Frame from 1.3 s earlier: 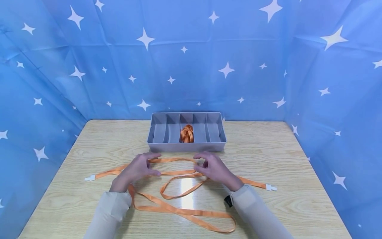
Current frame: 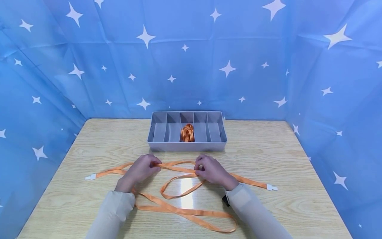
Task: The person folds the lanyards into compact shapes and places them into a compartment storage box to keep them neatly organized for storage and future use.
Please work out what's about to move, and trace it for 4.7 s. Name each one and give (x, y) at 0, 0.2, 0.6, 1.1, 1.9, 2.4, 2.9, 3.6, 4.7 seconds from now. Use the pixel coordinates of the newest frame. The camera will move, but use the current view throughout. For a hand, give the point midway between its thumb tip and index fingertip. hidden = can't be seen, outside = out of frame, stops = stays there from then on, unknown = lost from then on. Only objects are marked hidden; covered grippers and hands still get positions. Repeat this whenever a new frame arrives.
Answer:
orange lanyard with white clip: (167, 166) (167, 166) (167, 164) (170, 159) (174, 153) (177, 150) (184, 142) (189, 140) (196, 138)
left hand: (165, 167) (165, 168) (164, 166) (166, 162) (170, 157) (173, 154) (180, 144) (187, 141) (195, 138)
right hand: (200, 172) (200, 172) (202, 168) (208, 164) (219, 151) (224, 146) (222, 146) (220, 147) (217, 152)

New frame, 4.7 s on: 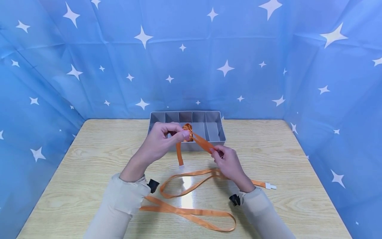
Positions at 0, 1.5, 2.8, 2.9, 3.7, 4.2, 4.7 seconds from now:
orange lanyard with white clip: (194, 137) (196, 140) (194, 147) (193, 147) (193, 149) (193, 148) (192, 145)
left hand: (193, 137) (203, 139) (206, 138) (206, 137) (207, 138) (204, 136) (191, 122)
right hand: (215, 152) (203, 146) (192, 159) (192, 158) (190, 156) (191, 156) (195, 159)

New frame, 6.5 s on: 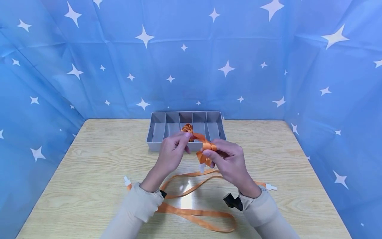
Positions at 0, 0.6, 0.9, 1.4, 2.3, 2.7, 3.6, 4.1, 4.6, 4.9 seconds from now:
left hand: (197, 138) (204, 149) (210, 150) (211, 152) (210, 154) (210, 154) (209, 155) (206, 154) stops
right hand: (209, 154) (214, 145) (214, 144) (213, 142) (215, 138) (215, 138) (217, 141) (216, 140) (208, 149) (203, 154)

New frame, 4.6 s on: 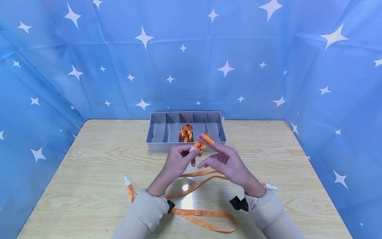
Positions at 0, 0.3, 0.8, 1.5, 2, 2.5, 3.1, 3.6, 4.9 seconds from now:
right hand: (208, 149) (202, 154) (201, 156) (200, 159) (200, 161) (201, 157) (204, 156) (210, 152) (213, 146)

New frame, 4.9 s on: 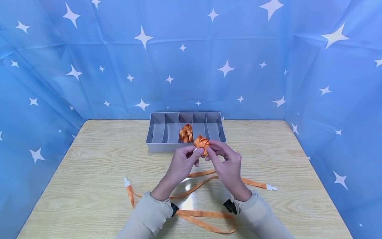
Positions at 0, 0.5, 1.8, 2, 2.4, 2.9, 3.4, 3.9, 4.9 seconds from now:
orange lanyard with white clip: (202, 144) (202, 144) (197, 129) (198, 128) (200, 128) (201, 128) (203, 132) (204, 136) (202, 134)
left hand: (208, 154) (209, 154) (203, 138) (203, 137) (203, 136) (202, 133) (204, 135) (205, 136) (207, 132)
right hand: (213, 147) (212, 147) (225, 136) stops

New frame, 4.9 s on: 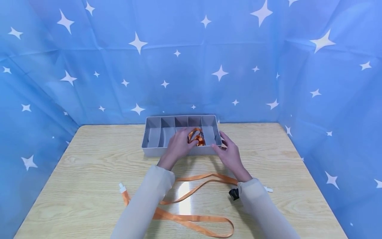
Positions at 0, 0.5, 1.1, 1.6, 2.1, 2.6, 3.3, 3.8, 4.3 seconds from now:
left hand: (202, 135) (203, 140) (207, 161) (210, 175) (209, 180) (205, 185) (205, 180) (206, 177) (208, 174)
right hand: (221, 137) (223, 144) (222, 163) (225, 171) (226, 176) (226, 179) (227, 179) (222, 180) (218, 174)

